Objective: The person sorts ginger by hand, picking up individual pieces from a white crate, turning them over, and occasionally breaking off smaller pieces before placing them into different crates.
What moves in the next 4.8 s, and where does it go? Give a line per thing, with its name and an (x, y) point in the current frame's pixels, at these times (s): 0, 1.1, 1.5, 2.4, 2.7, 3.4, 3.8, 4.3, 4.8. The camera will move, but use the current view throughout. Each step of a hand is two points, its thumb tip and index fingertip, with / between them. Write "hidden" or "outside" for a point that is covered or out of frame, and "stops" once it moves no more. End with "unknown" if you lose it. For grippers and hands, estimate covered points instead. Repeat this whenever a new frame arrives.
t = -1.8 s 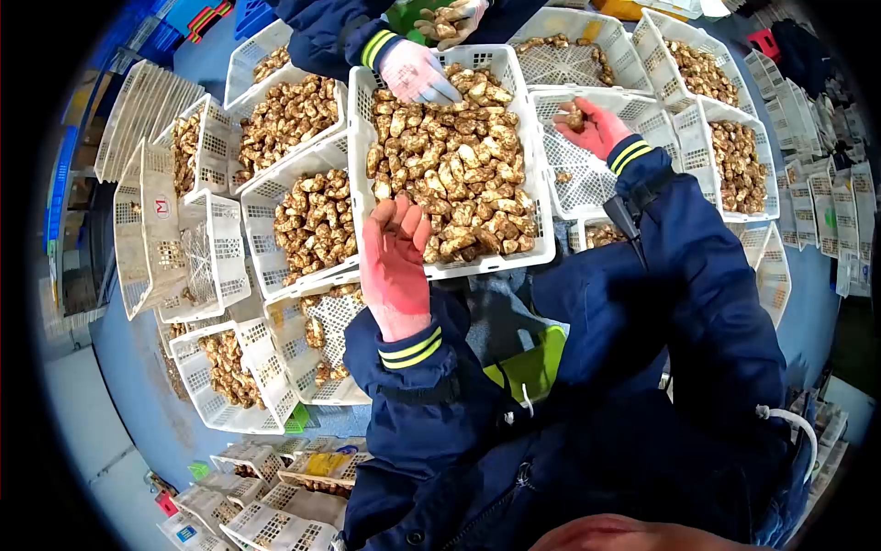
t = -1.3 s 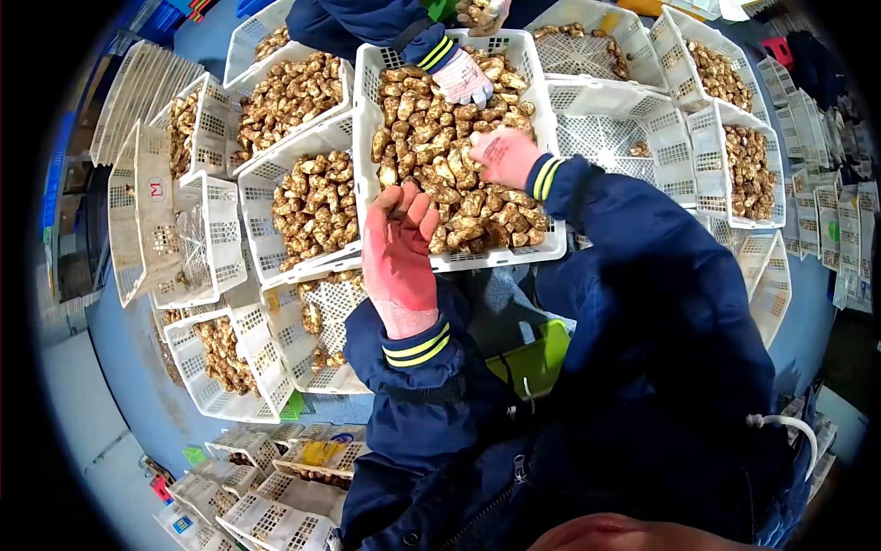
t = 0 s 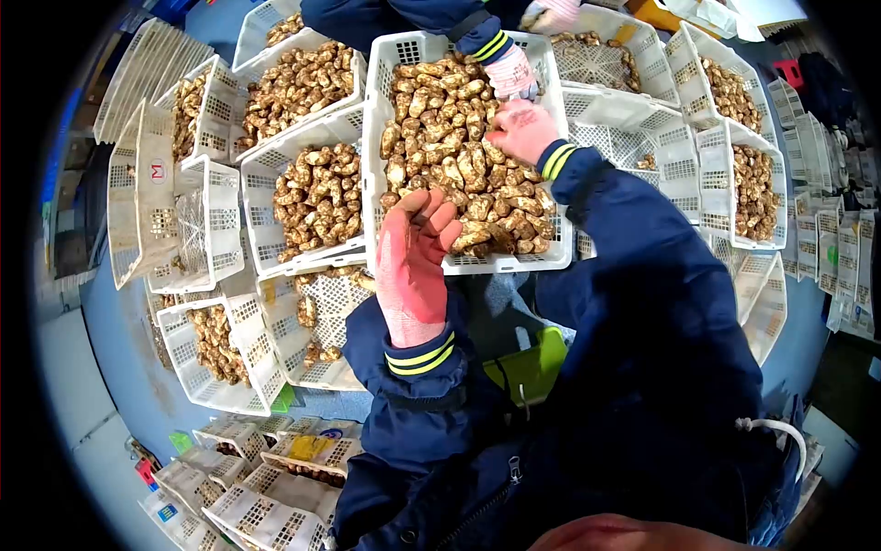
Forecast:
white-ended ginger piece: hidden (493, 164) (611, 98) hidden hidden hidden hidden hidden hidden
pale brown ginger piece: hidden hidden hidden hidden hidden (473, 160) (477, 154) (499, 179) hidden
left hand: (389, 213)/(420, 194) (385, 216)/(408, 196) (374, 219)/(400, 196) (374, 221)/(400, 199) (373, 220)/(399, 196) (373, 221)/(402, 199) (373, 221)/(402, 198) (341, 239)/(365, 210) (328, 247)/(349, 214)
right hand: (497, 127)/(501, 113) (503, 169)/(475, 141) (599, 92)/(600, 81) (502, 140)/(479, 117) (489, 165)/(462, 128) (473, 161)/(474, 136) (492, 155)/(465, 132) (510, 181)/(490, 165) (437, 169)/(459, 152)

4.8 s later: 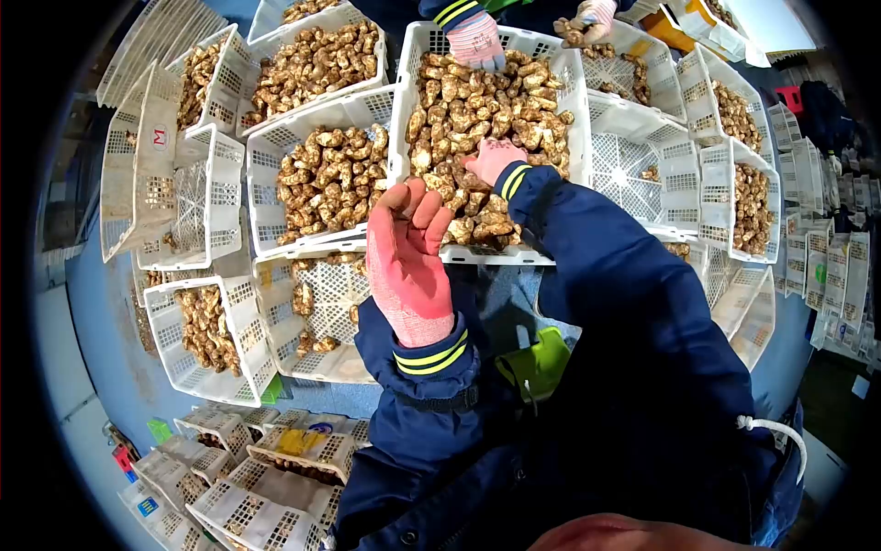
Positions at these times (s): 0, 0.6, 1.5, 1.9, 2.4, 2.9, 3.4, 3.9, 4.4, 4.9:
pale brown ginger piece: (465, 164) (497, 147) hidden hidden hidden hidden hidden hidden hidden hidden
thick brown ginger piece: hidden hidden (497, 108) (500, 135) hidden hidden hidden hidden hidden hidden
knobby ginger piece: hidden hidden hidden hidden hidden (489, 177) (494, 163) (503, 205) (506, 207) (515, 187)
left hand: (375, 214)/(398, 183) (388, 203)/(417, 182) (397, 199)/(426, 182) (395, 202)/(426, 181) (372, 210)/(401, 183) (378, 207)/(407, 180) (390, 200)/(413, 178) (468, 186)/(471, 169) (482, 183)/(474, 166) (494, 185)/(488, 171)
right hand: (463, 157)/(484, 144) (512, 149)/(489, 127) (490, 113)/(498, 99) (511, 121)/(488, 98) (447, 96)/(446, 74) (497, 158)/(481, 147) (506, 172)/(488, 139) (539, 214)/(523, 172) (517, 217)/(541, 209) (526, 214)/(511, 159)

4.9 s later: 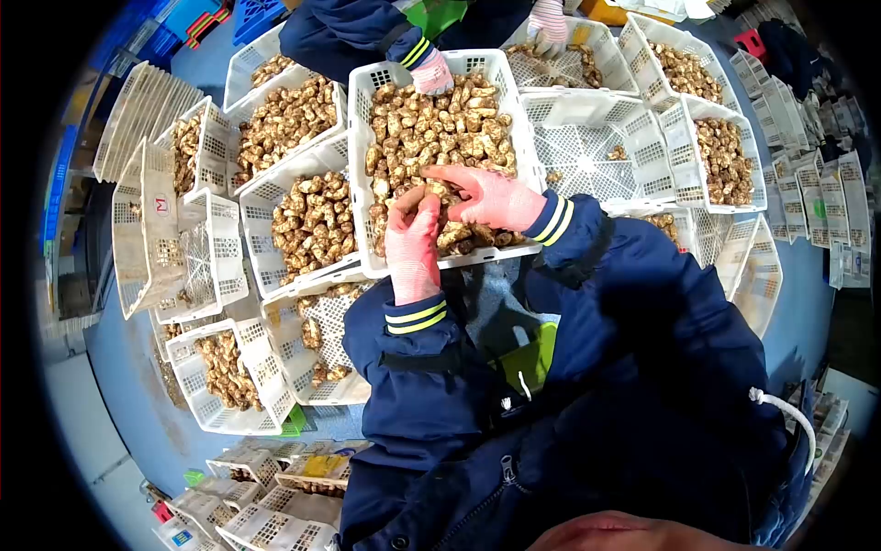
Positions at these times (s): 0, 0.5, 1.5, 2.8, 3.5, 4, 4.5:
knobby ginger piece: (440, 193) (577, 60) hidden hidden hidden hidden hidden
small brown ginger piece: hidden hidden hidden hidden hidden (472, 134) (557, 67)
left hand: (422, 195)/(419, 185) (388, 199)/(399, 187) (388, 202)/(403, 191) (388, 200)/(401, 189) (388, 197)/(404, 187) (373, 203)/(392, 191) (376, 202)/(391, 190)
right hand: (452, 213)/(431, 170) (573, 68)/(570, 65) (470, 171)/(459, 165) (473, 157)/(448, 139) (491, 99)/(490, 92) (484, 139)/(469, 124) (543, 72)/(542, 66)

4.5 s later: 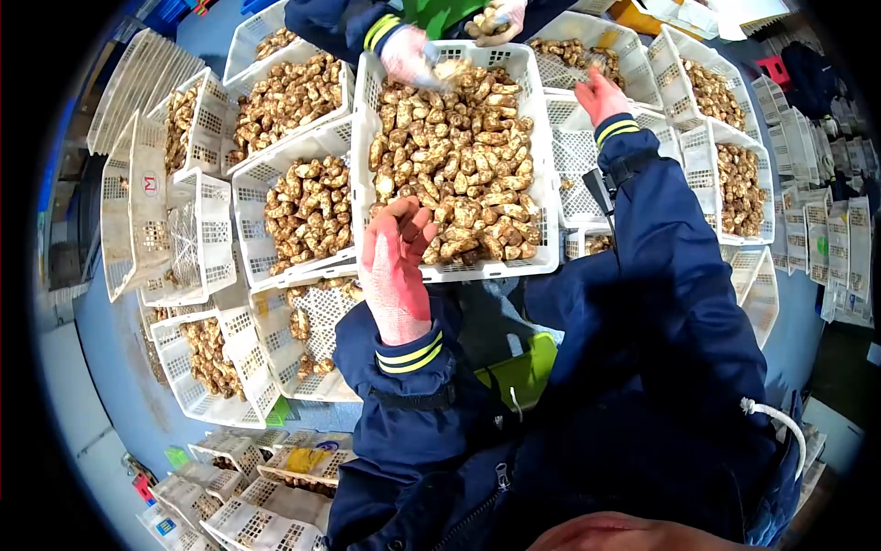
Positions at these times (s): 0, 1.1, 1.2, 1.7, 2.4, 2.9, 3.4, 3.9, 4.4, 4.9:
brown ginger piece: hidden hidden hidden hidden hidden (470, 159) (463, 183) hidden hidden hidden
long ginger piece: hidden hidden hidden hidden hidden hidden hidden hidden (472, 148) (534, 117)
left hand: (382, 217)/(399, 201) (385, 219)/(404, 203) (384, 217)/(404, 201) (384, 219)/(403, 201) (384, 217)/(403, 201) (416, 210)/(432, 203) (456, 209)/(481, 212) (389, 214)/(408, 200) (389, 217)/(410, 198) (363, 224)/(383, 204)
right hand: (573, 77)/(573, 70) (473, 175)/(456, 155) (462, 172)/(455, 154) (480, 157)/(458, 124) (497, 134)/(490, 112) (486, 137)/(464, 130) (476, 191)/(449, 142) (515, 95)/(525, 77) (488, 144)/(465, 137) (540, 95)/(529, 91)

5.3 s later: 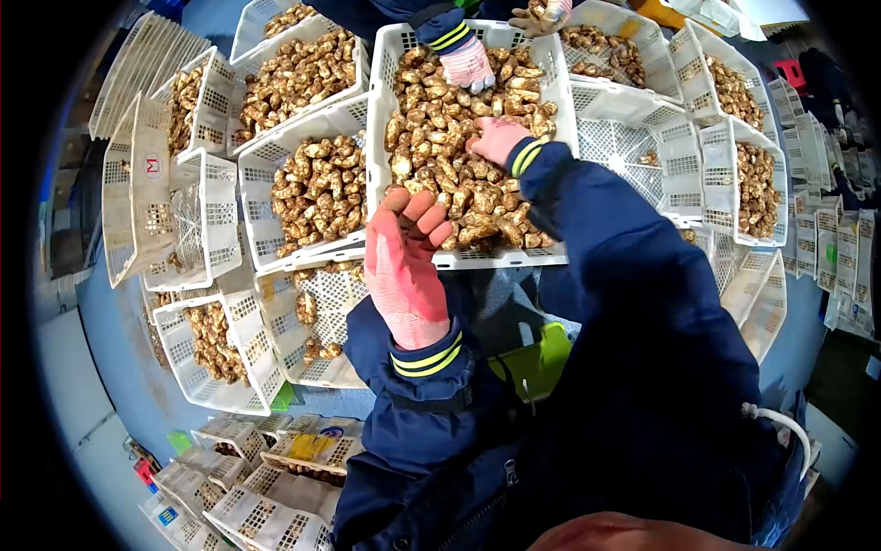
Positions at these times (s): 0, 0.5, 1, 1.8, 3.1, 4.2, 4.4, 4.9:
pale brown ginger piece: (472, 136) (487, 129) (578, 91) hidden hidden hidden hidden hidden
long pale ginger piece: hidden hidden hidden hidden (517, 158) (485, 184) (507, 190) (530, 160)
left hand: (380, 212)/(403, 192) (385, 206)/(407, 186) (385, 208)/(407, 187) (386, 206)/(408, 188) (390, 204)/(411, 181) (465, 202)/(464, 182) (448, 196)/(453, 183) (455, 187)/(460, 179)
right hand: (470, 138)/(481, 121) (501, 135)/(485, 108) (564, 84)/(560, 77) (484, 151)/(475, 148) (535, 156)/(500, 126) (501, 184)/(474, 158) (517, 198)/(496, 177) (545, 177)/(515, 143)

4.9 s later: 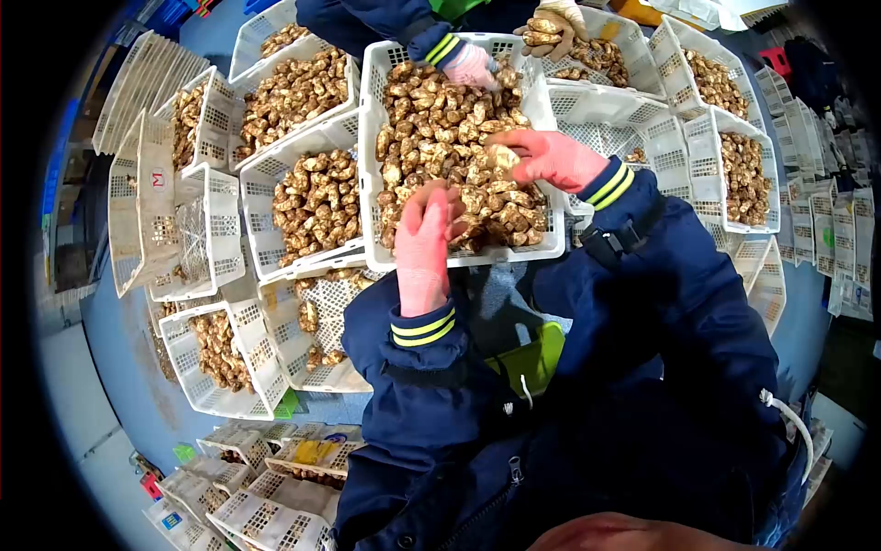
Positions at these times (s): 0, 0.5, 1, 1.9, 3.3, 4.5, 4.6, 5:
long pale ginger piece: (504, 158) (508, 208) (467, 190) (494, 183) hidden hidden hidden hidden
brown ginger piece: hidden hidden hidden hidden hidden (489, 139) (501, 150) (495, 181)
left hand: (433, 186)/(441, 180) (480, 194)/(491, 190) (445, 197)/(461, 186) (472, 196)/(490, 179) (390, 197)/(410, 183) (379, 204)/(397, 184) (381, 205)/(401, 184) (391, 200)/(410, 180)
right hand: (517, 172)/(490, 144) (523, 217)/(480, 175) (498, 196)/(484, 167) (502, 185)/(476, 153) (480, 180)/(474, 191) (490, 147)/(482, 135) (522, 148)/(495, 131) (508, 189)/(486, 171)

